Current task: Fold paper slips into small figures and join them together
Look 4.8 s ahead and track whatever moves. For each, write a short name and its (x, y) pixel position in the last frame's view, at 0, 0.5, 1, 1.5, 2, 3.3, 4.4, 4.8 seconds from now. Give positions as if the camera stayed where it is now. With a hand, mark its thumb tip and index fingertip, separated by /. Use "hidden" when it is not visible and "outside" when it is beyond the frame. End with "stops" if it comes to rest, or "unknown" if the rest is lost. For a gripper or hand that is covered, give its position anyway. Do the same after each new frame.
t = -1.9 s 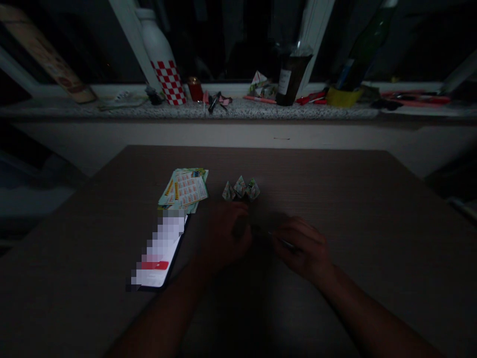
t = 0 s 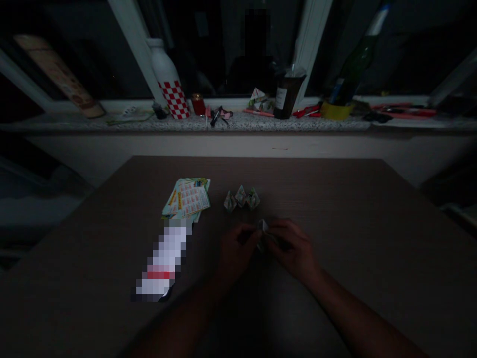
printed paper slip: (263, 234) (266, 239) (273, 250) (273, 247) (267, 262) (271, 246) (269, 248) (269, 249)
left hand: (260, 232)/(258, 232) (260, 234)/(262, 234) (266, 244)/(264, 241) (265, 243)/(264, 241) (268, 248)/(269, 244) (265, 242)/(262, 241) (263, 240)/(264, 245) (264, 239)/(266, 244)
right hand: (271, 239)/(267, 233) (272, 244)/(271, 231) (275, 246)/(273, 242) (277, 240)/(270, 236) (269, 251)/(259, 258) (279, 239)/(272, 240) (277, 240)/(276, 239) (276, 239)/(276, 240)

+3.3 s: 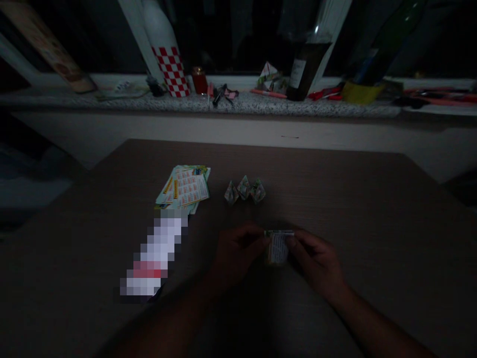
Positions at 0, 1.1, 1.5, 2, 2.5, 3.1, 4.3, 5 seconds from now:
printed paper slip: (277, 247) (275, 249) (274, 250) (273, 248) (272, 246) (272, 248) (269, 244) (266, 241)
left hand: (270, 242)/(266, 240) (268, 239)/(269, 245) (269, 238)/(271, 244) (267, 237)/(270, 240) (265, 234)/(267, 240) (265, 235)/(267, 241) (262, 230)/(263, 236) (260, 228)/(260, 234)

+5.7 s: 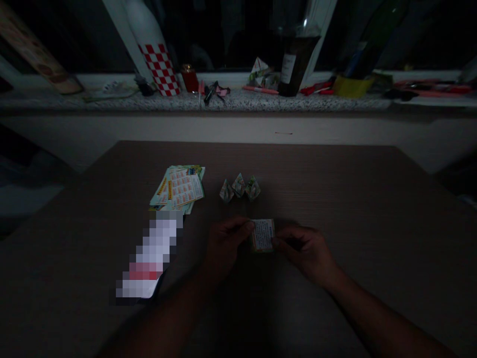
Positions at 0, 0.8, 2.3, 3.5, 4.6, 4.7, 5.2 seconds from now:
printed paper slip: (262, 236) (259, 229) (279, 236) (277, 254) (282, 257) stops
left hand: (254, 224)/(255, 230) (247, 219)/(250, 222) (265, 240)/(273, 235) (268, 258)/(279, 259) (269, 259)/(275, 257) (270, 261)/(277, 253) (277, 271)/(283, 270)
right hand: (272, 241)/(273, 246) (272, 241)/(272, 243) (291, 239)/(290, 238) (285, 259)/(287, 261) (297, 263)/(297, 264) (297, 264)/(299, 267) (288, 269)/(288, 276)

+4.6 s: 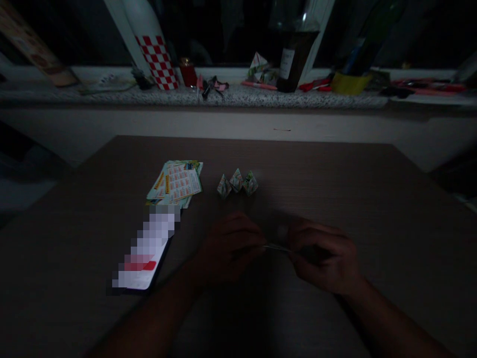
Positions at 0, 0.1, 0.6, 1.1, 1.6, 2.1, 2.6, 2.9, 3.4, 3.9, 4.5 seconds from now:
printed paper slip: (277, 248) (276, 249) (277, 248) (274, 248) (275, 240) (281, 249) (276, 243) (263, 230) (268, 234) (260, 226) (262, 229)
left hand: (264, 250)/(270, 248) (265, 252)/(272, 244) (272, 262)/(277, 260) (260, 250)/(263, 251) (258, 251)/(260, 244) (275, 258)/(282, 259) (259, 231)/(261, 230) (247, 218)/(247, 218) (263, 227)/(263, 227) (246, 213)/(244, 209) (258, 222)/(257, 209)
right hand: (291, 254)/(292, 254) (292, 255)/(293, 256) (283, 260)/(283, 266) (288, 257)/(290, 265) (293, 251)/(295, 255) (285, 259)/(289, 261) (291, 250)/(296, 255) (289, 239)/(294, 243) (283, 242)/(290, 247) (290, 227)/(292, 229) (279, 231)/(282, 236)

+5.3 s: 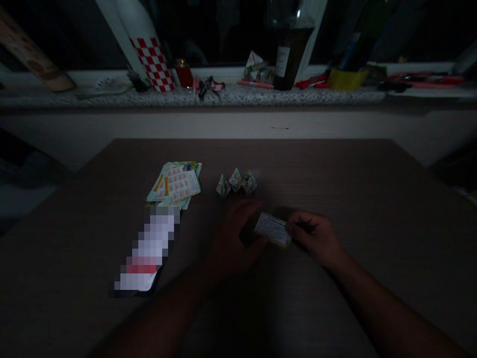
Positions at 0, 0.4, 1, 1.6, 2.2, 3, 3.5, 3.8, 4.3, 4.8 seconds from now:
left hand: (267, 239)/(265, 206) (274, 249)/(271, 215) (262, 232)/(265, 206) (257, 229)/(260, 198) (254, 230)/(264, 215) (251, 238)/(263, 237) (254, 233)/(255, 233) (253, 229)/(251, 229) stops
right hand: (285, 226)/(288, 234) (291, 228)/(285, 226) (283, 224)/(276, 213) (290, 220)/(282, 202) (290, 220)/(274, 220) (276, 232)/(266, 221) (272, 241)/(263, 224) stops

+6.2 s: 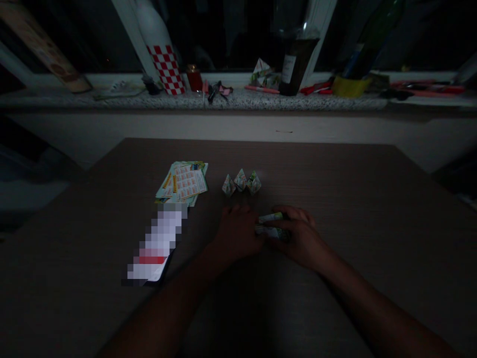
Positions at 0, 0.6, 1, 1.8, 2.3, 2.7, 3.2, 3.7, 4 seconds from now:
printed paper slip: (270, 226) (267, 226) (267, 227) (274, 231) (276, 235) (273, 233) (279, 230) (278, 235) (276, 230)
left hand: (265, 234)/(256, 226) (250, 228)/(247, 225) (248, 229)/(253, 224) (270, 238)/(269, 239) (272, 243)/(268, 244) (254, 230)/(253, 232) (271, 236)/(276, 228) (270, 230)/(268, 228) (267, 227)/(269, 227)
right hand: (272, 239)/(263, 223) (272, 240)/(264, 224) (275, 244)/(263, 225) (280, 241)/(277, 241) (280, 250)/(279, 254) (292, 243)/(288, 245) (288, 238)/(285, 237) (287, 229)/(282, 228) (288, 226)/(287, 225)

